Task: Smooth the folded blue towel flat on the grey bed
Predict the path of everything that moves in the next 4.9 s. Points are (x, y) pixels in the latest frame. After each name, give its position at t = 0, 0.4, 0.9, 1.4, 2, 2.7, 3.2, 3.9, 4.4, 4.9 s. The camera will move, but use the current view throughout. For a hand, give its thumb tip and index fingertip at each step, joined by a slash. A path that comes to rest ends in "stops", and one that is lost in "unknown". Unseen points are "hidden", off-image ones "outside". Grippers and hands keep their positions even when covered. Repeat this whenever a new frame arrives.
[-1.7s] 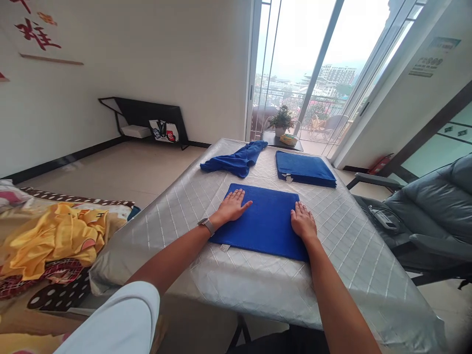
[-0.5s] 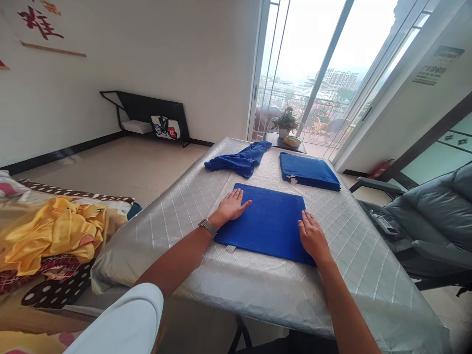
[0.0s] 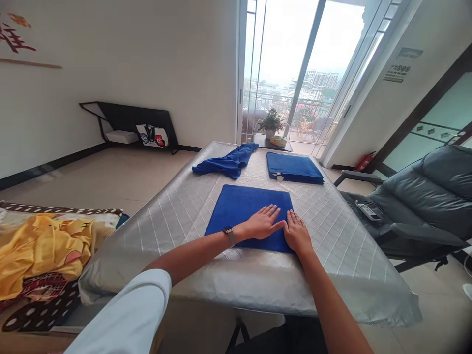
left hand: (283, 225)/(282, 211) (276, 220)/(270, 207) (237, 221)/(231, 206) (237, 220)/(231, 205) (295, 241)/(293, 223) (232, 234)/(230, 216) (233, 234)/(230, 216) (232, 235)/(230, 216) (294, 243)/(293, 222) (245, 223)/(244, 208)
right hand: (285, 223)/(288, 213) (286, 222)/(288, 213) (288, 222)/(289, 212) (289, 236)/(292, 224) (289, 237)/(292, 224) (288, 237)/(292, 224) (288, 236)/(293, 224) (282, 224)/(288, 214) (287, 228)/(288, 217) (286, 226)/(289, 216)

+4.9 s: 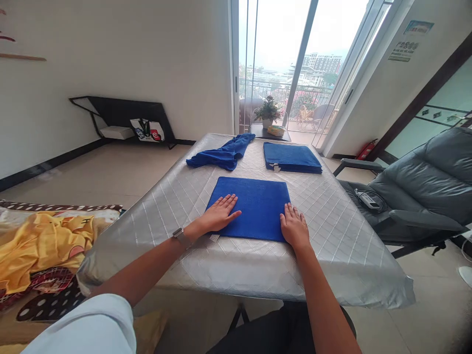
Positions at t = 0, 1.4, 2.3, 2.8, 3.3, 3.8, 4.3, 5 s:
left hand: (241, 214)/(239, 199) (233, 213)/(230, 200) (250, 198)/(247, 187) (237, 193)/(230, 184) (236, 194)/(230, 184) (233, 191)/(225, 182) (288, 192)/(283, 185) (234, 184)/(227, 178)
right hand: (282, 215)/(286, 205) (280, 205)/(284, 196) (281, 205)/(284, 197) (280, 205)/(284, 197) (277, 190)/(282, 184) stops

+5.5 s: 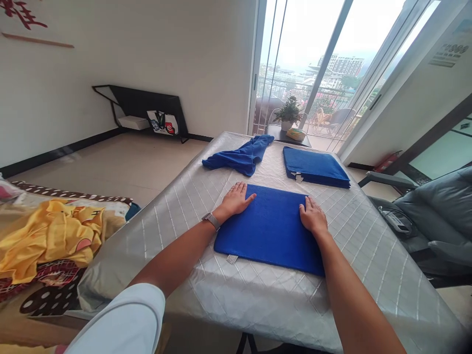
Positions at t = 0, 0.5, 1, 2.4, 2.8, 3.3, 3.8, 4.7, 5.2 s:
left hand: (256, 195)/(245, 184) (256, 195)/(246, 184) (279, 200)/(271, 189) (258, 193)/(248, 184) (258, 193)/(249, 184) (257, 193)/(248, 184) (317, 222)/(310, 207) (260, 208)/(251, 196) (261, 208)/(252, 196)
right hand: (302, 204)/(307, 197) (303, 204)/(306, 196) (302, 203)/(306, 196) (302, 203)/(307, 196) (307, 207)/(309, 199) (304, 214)/(307, 206) (304, 217)/(307, 206) (304, 214)/(307, 205) (308, 225)/(310, 213)

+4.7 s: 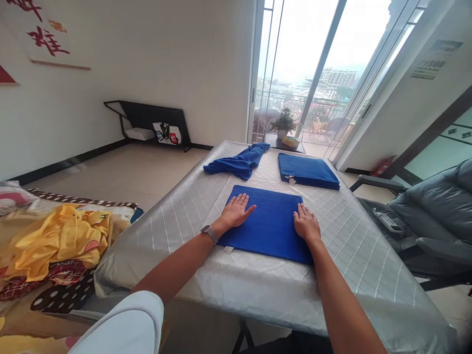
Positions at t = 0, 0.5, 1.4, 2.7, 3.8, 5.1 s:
left hand: (255, 207)/(247, 197) (255, 207)/(249, 197) (269, 207)/(259, 195) (242, 225)/(233, 209) (240, 237)/(236, 217) (292, 251)/(290, 229)
right hand: (296, 212)/(299, 204) (298, 221)/(301, 212) (298, 226)/(302, 217) (298, 246)/(301, 232) (300, 245)/(301, 231) (300, 234)/(302, 222)

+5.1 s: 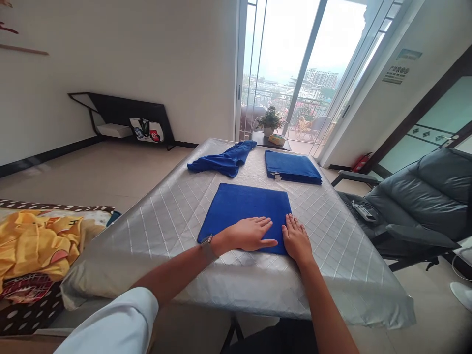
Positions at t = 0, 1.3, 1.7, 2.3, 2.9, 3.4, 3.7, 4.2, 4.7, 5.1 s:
left hand: (276, 244)/(275, 223) (225, 235)/(224, 215) (225, 237)/(224, 215) (264, 247)/(271, 236) (274, 227)/(276, 211) (234, 201)/(232, 191) (234, 201)/(230, 191) unknown
right hand: (284, 227)/(287, 216) (284, 227)/(287, 216) (278, 214)/(282, 206) (280, 215)/(283, 206) (281, 215)/(284, 206) (282, 215)/(285, 206) (281, 215)/(285, 207) (280, 196)/(283, 191) stops

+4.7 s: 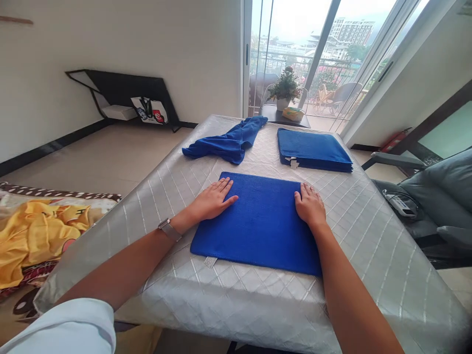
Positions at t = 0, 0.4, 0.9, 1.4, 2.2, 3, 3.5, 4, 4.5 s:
left hand: (236, 197)/(232, 182) (268, 212)/(267, 193) (310, 198)/(305, 186) (254, 184)/(248, 173) (244, 183)/(237, 173) unknown
right hand: (297, 192)/(301, 184) (296, 192)/(302, 184) (298, 196)/(301, 184) (298, 193)/(302, 184) (298, 192)/(303, 184) (298, 193)/(303, 184) (298, 193)/(302, 184) (298, 193)/(303, 184) (298, 208)/(303, 196)

